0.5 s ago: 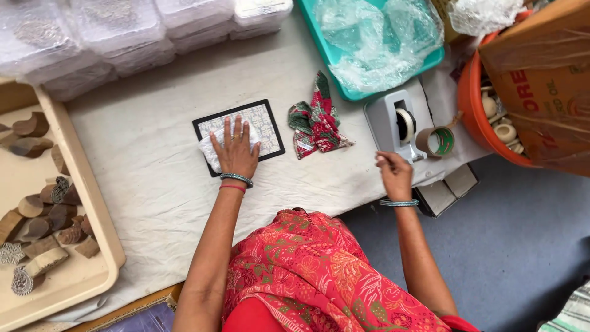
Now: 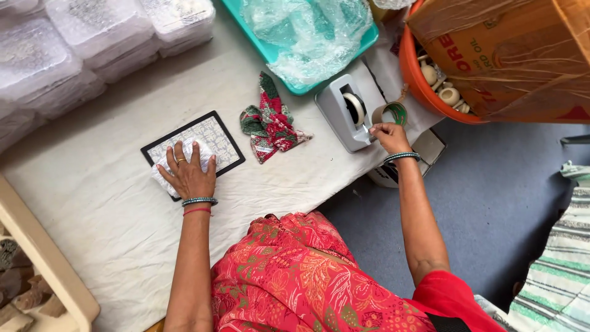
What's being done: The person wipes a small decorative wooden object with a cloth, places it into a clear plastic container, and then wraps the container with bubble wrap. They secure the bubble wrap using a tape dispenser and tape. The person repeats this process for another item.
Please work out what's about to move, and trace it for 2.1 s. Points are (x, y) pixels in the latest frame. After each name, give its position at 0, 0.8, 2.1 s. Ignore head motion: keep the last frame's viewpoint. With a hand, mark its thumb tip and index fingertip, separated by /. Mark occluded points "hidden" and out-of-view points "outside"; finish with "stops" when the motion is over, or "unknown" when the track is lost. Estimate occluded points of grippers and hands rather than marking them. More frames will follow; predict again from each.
left hand: (213, 157)/(196, 145) (219, 179)/(203, 163) (192, 167)/(194, 163)
right hand: (371, 130)/(370, 129) (377, 144)/(379, 148) (209, 157)/(202, 149)

